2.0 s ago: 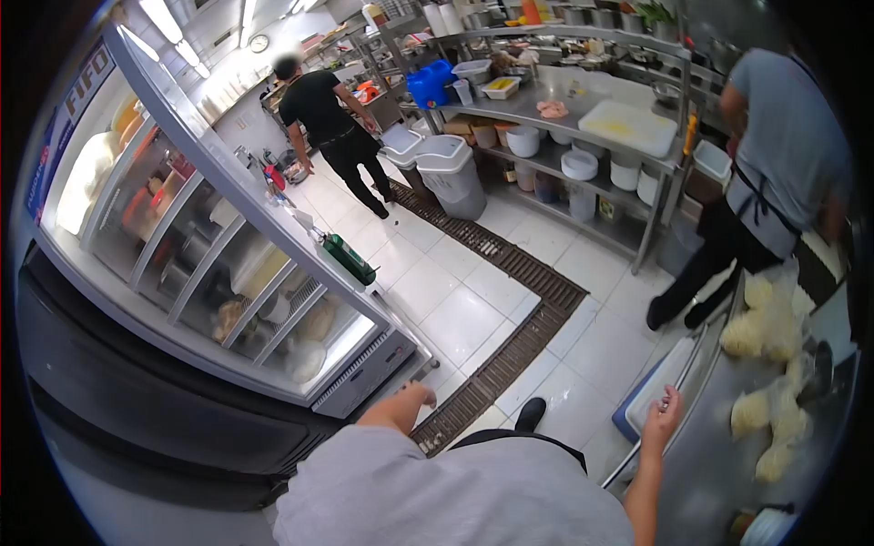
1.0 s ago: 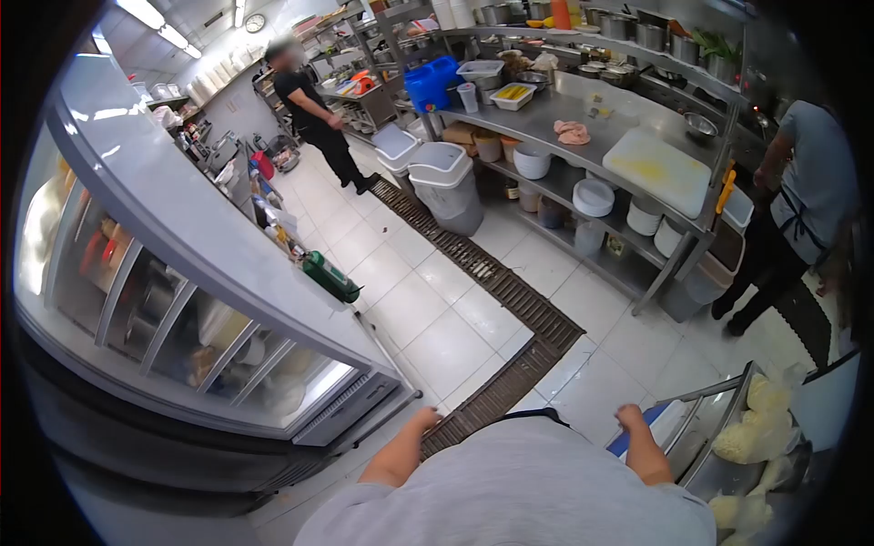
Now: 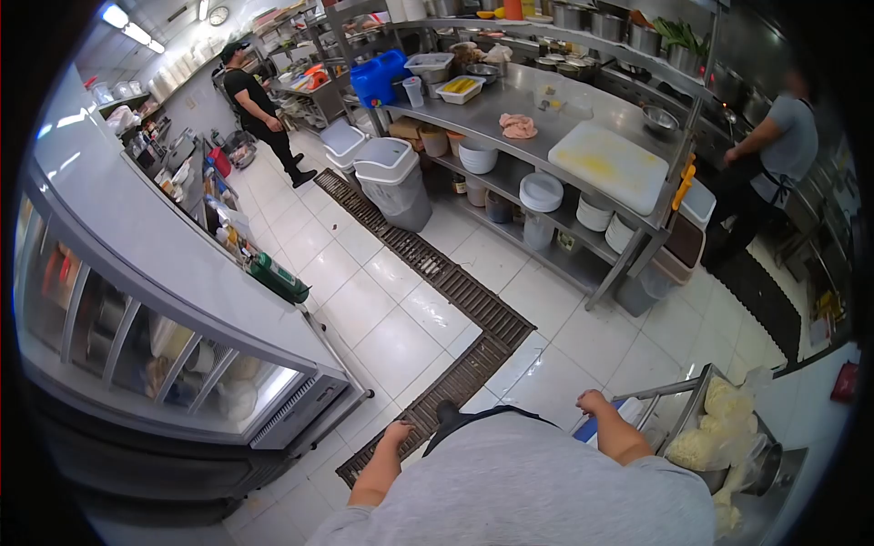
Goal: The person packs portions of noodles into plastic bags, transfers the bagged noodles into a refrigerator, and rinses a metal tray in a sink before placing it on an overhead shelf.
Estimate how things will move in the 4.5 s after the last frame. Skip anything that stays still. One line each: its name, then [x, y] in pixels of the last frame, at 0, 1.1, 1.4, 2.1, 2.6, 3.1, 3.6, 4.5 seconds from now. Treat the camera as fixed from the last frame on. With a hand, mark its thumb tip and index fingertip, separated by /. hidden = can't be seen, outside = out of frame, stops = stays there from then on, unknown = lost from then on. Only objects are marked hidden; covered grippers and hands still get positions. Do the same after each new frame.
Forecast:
left hand: [415, 429]/[408, 424] [349, 357]/[354, 353] [330, 289]/[329, 287] [340, 272]/[341, 281] [263, 100]/[255, 90] [257, 49]/[252, 35] [275, 39]/[268, 28] [275, 37]/[268, 27]
right hand: [576, 407]/[577, 405] [512, 328]/[514, 328] [514, 325]/[519, 329] [391, 141]/[391, 140] [407, 132]/[408, 134] [391, 108]/[390, 109] [407, 115]/[406, 115] [408, 110]/[407, 111]

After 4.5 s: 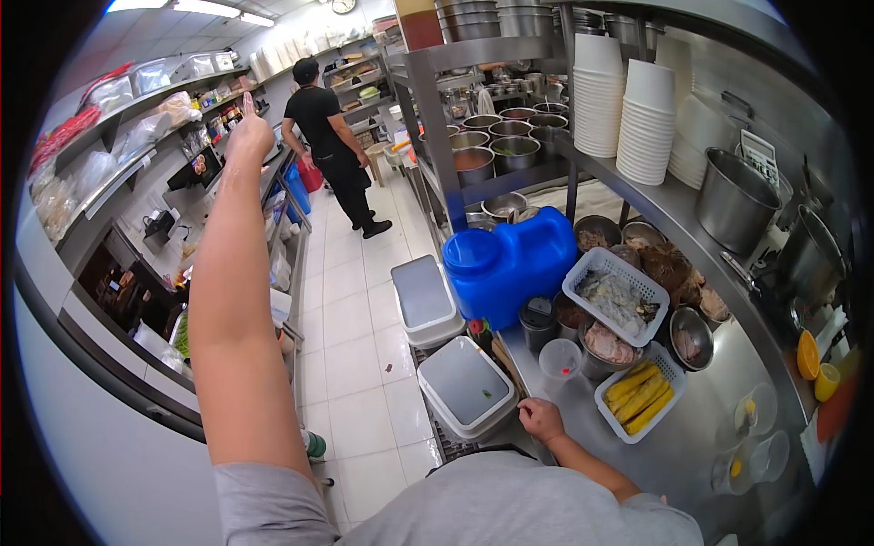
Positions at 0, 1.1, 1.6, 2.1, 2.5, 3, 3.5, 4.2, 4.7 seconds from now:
left hand: [255, 131]/[244, 94] [246, 142]/[236, 104] [390, 385]/[387, 386] [376, 531]/[378, 539] outside outside outside outside outside
right hand: [524, 411]/[523, 409] [523, 410]/[522, 408] [519, 408]/[519, 406] [498, 431]/[497, 426] [479, 442]/[477, 440] [526, 479]/[530, 476] [501, 519]/[506, 516] [522, 522]/[527, 519] [510, 527]/[515, 524]

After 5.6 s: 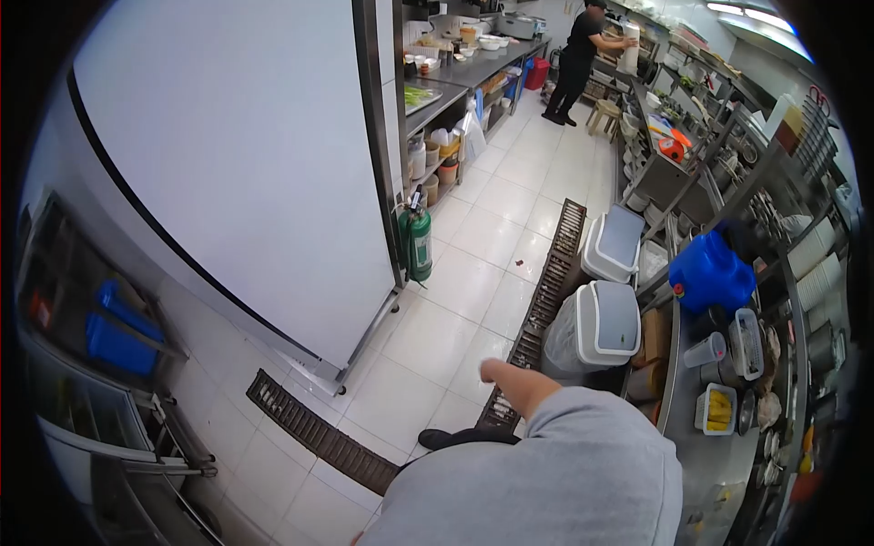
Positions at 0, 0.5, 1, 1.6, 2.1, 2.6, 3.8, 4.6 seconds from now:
left hand: [363, 511]/[368, 514] [314, 528]/[319, 530] [266, 526]/[272, 527] outside unknown
right hand: [488, 379]/[488, 380] [367, 399]/[368, 399] [333, 431]/[337, 432] [180, 469]/[183, 470] unknown

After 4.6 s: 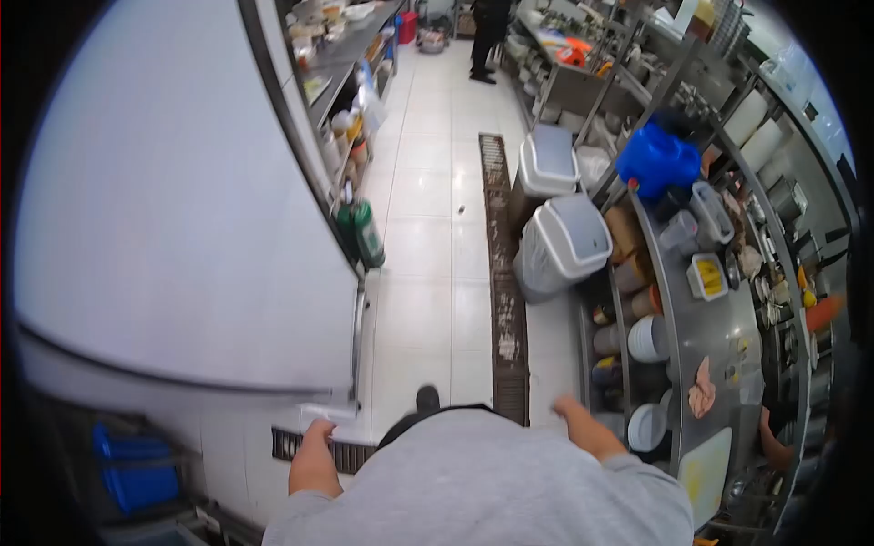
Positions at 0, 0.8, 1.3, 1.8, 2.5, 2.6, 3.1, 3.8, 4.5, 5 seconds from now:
bunch of translucent white plastic bags: [370, 108] [370, 108] [370, 108] [368, 104] [382, 78] [380, 77] [370, 82] [370, 82] hidden hidden
left hand: [336, 422]/[332, 425] [375, 153]/[373, 157] [373, 94]/[366, 95] [361, 99]/[354, 103] [382, 68]/[382, 74] [383, 70]/[382, 76] [387, 149]/[386, 157] [234, 83]/[225, 91] [344, 49]/[343, 51] [346, 29]/[339, 34]
right hand: [547, 407]/[549, 405] [466, 149]/[468, 150] [479, 162]/[483, 165] [446, 87]/[447, 90] [399, 72]/[392, 73] [397, 73]/[391, 74] [445, 94]/[445, 95] [391, 75]/[389, 78] [345, 17]/[336, 22] [342, 35]/[338, 36]

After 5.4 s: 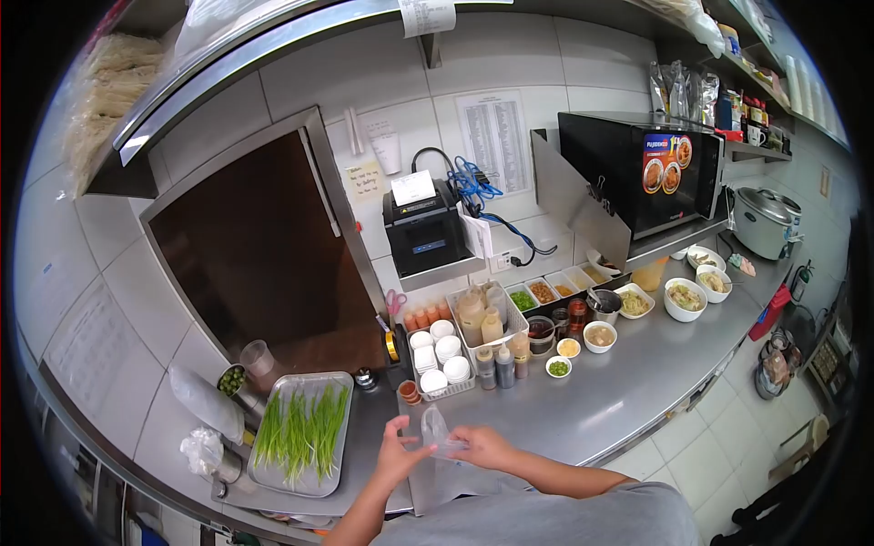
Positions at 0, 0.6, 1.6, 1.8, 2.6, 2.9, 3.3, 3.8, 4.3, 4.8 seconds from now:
clear plastic bag with blue mark: [440, 450] [441, 437] outside outside outside outside [140, 533] [118, 520] [94, 476] [92, 478]
left hand: [436, 446]/[413, 422] [407, 456]/[406, 440] outside outside unknown
right hand: [449, 456]/[452, 441] [479, 429]/[471, 419] outside outside outside [139, 536]/[139, 537] [121, 516]/[117, 516] [103, 502]/[101, 501] [86, 466]/[85, 465] unknown

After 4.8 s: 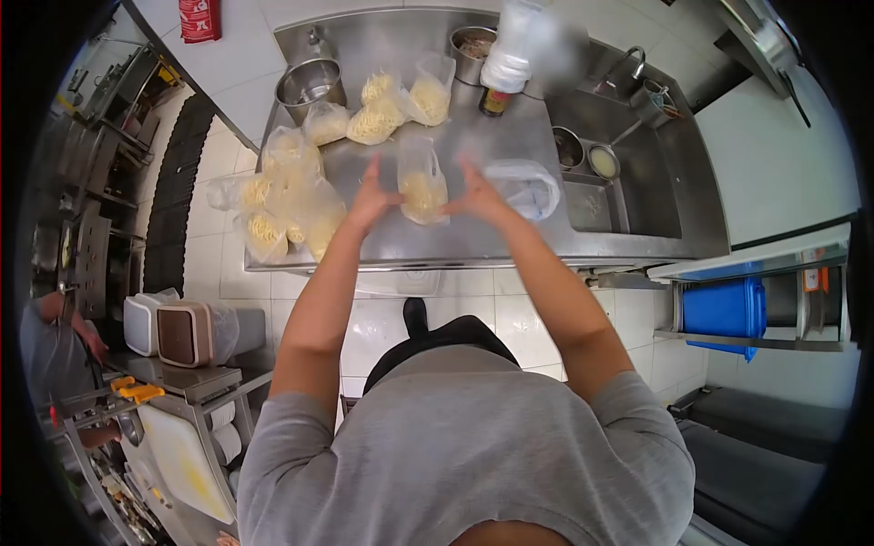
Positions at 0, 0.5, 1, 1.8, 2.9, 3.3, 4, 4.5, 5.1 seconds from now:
small clear bag of yellow noodles: [423, 194] [419, 250] [416, 216] [452, 207] [507, 137] [505, 172] [529, 161] [553, 140] [510, 137]
clear plastic bag with blue mark: [520, 190] [520, 190] [520, 190] [520, 190] [495, 187] [512, 165] [511, 158] [518, 140] [512, 141]
left hand: [400, 192]/[388, 163] [405, 248]/[410, 238] [410, 184]/[422, 200] [450, 177]/[452, 182] [483, 182]/[489, 156] [491, 176]/[488, 151] [520, 134]/[514, 143] [483, 93]/[488, 89] [502, 105]/[525, 118]
right hand: [449, 193]/[455, 166] [438, 243]/[426, 232] [429, 179]/[427, 172] [474, 172]/[485, 182] [512, 153]/[528, 132] [515, 179]/[519, 158] [540, 146]/[533, 136] [554, 122]/[551, 114] [517, 147]/[530, 113]

